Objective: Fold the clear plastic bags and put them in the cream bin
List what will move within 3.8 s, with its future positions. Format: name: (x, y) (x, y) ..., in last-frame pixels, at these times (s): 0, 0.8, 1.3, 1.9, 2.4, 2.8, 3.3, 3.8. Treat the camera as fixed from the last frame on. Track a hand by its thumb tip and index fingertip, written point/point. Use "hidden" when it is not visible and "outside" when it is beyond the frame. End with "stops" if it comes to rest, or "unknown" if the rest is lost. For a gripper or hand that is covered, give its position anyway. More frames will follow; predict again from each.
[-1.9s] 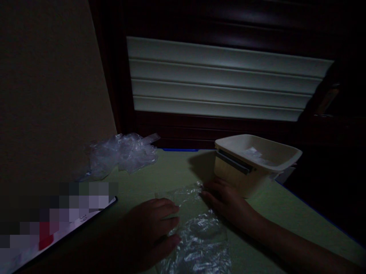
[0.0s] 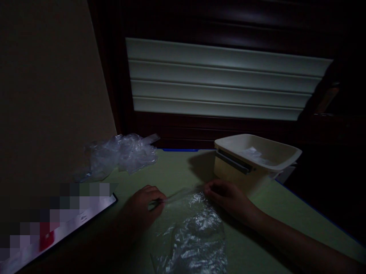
clear plastic bag: (190, 233) (193, 235) (194, 237) (189, 239) (195, 230) (195, 229) (193, 226) (190, 223)
left hand: (161, 202)/(165, 205) (158, 205)/(169, 209) (147, 222)/(166, 214) (136, 225)/(168, 212) (138, 224)/(168, 212) (153, 211)/(166, 216) (167, 206)/(167, 196) (164, 205)/(162, 211)
right hand: (205, 191)/(204, 193) (212, 193)/(206, 197) (212, 192)/(200, 189) (184, 210)/(177, 208) (222, 196)/(214, 201) (208, 187)/(204, 187) (211, 185)/(208, 187) (206, 196)/(202, 180)

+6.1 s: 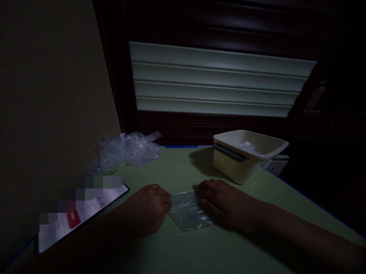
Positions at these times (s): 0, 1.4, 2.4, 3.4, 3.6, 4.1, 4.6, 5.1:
clear plastic bag: (190, 211) (193, 204) (195, 208) (190, 207) (191, 207) (193, 198) (183, 202) (194, 200)
right hand: (202, 203)/(194, 200) (210, 188)/(208, 181) (218, 199)/(208, 203) (203, 227)/(188, 205) (203, 219)/(194, 221) (206, 209)/(203, 211) (185, 216)/(179, 192) (211, 218)/(203, 192)

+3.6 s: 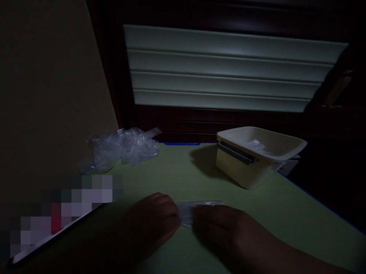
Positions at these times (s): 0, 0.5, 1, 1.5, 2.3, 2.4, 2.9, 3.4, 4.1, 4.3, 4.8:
clear plastic bag: (189, 213) (191, 203) (179, 208) (193, 206) (192, 194) (192, 192) (187, 198) (187, 196) (189, 214) (189, 214) (191, 206)
left hand: (177, 221)/(175, 229) (175, 216)/(174, 223) (179, 221)/(180, 219) (178, 219)/(180, 220) (179, 221)/(177, 222) (178, 221)/(176, 222) (181, 220)/(178, 219) (185, 224)/(178, 223) (180, 235)/(183, 234) (176, 236)/(185, 235) (181, 227)/(188, 227)
right hand: (202, 229)/(192, 230) (205, 216)/(202, 218) (181, 226)/(175, 195) (211, 227)/(203, 196) (179, 246)/(170, 205) (182, 244)/(172, 205) (202, 216)/(193, 188) (204, 204)/(197, 184) (205, 220)/(189, 213) (201, 226)/(189, 224) (204, 212)/(197, 220)

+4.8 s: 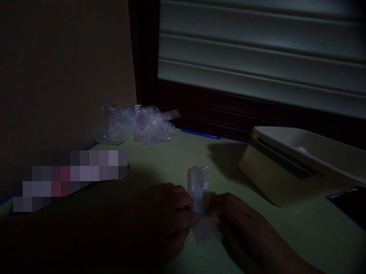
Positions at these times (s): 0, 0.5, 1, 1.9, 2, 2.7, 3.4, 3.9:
clear plastic bag: (201, 205) (201, 208) (202, 195) (198, 198) (198, 198) (200, 201) (199, 209) (194, 212)
left hand: (185, 226)/(194, 228) (193, 226)/(188, 227) (190, 206)/(185, 212) (191, 212)/(190, 213) unknown
right hand: (217, 217)/(206, 224) (214, 242)/(201, 228) (211, 217)/(207, 224) (209, 219)/(197, 219) (210, 220)/(197, 217) (215, 215)/(198, 212) (214, 233)/(203, 205) (216, 220)/(204, 210)

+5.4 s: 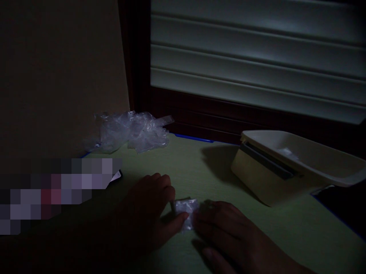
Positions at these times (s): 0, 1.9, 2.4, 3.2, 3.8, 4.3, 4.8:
clear plastic bag: (185, 213) (194, 212) (242, 168) (277, 158) (271, 162) (284, 153) (284, 153)
left hand: (179, 210)/(174, 208) (187, 216)/(182, 226) (171, 206)/(183, 195) (173, 205)/(183, 194) (174, 204)/(183, 194) (171, 203)/(180, 193) (158, 181)/(155, 168)
right hand: (203, 247)/(190, 231) (203, 211)/(198, 212) (253, 167)/(240, 165) (273, 141)/(272, 138) (265, 157)/(262, 155) (264, 129)/(261, 126) (187, 144)/(180, 138)

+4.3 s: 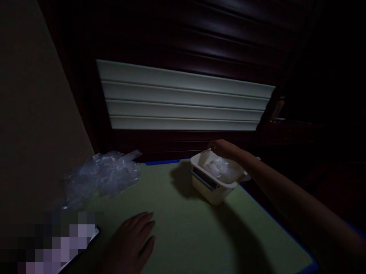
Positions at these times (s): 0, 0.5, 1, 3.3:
clear plastic bag: hidden hidden (127, 178) (155, 220)
left hand: (151, 237)/(157, 225) (137, 221)/(134, 209) (138, 222)/(135, 210) (157, 226)/(152, 228)
right hand: (207, 151)/(206, 148) (155, 182)/(149, 178) (138, 174)/(138, 168) (162, 234)/(161, 219)

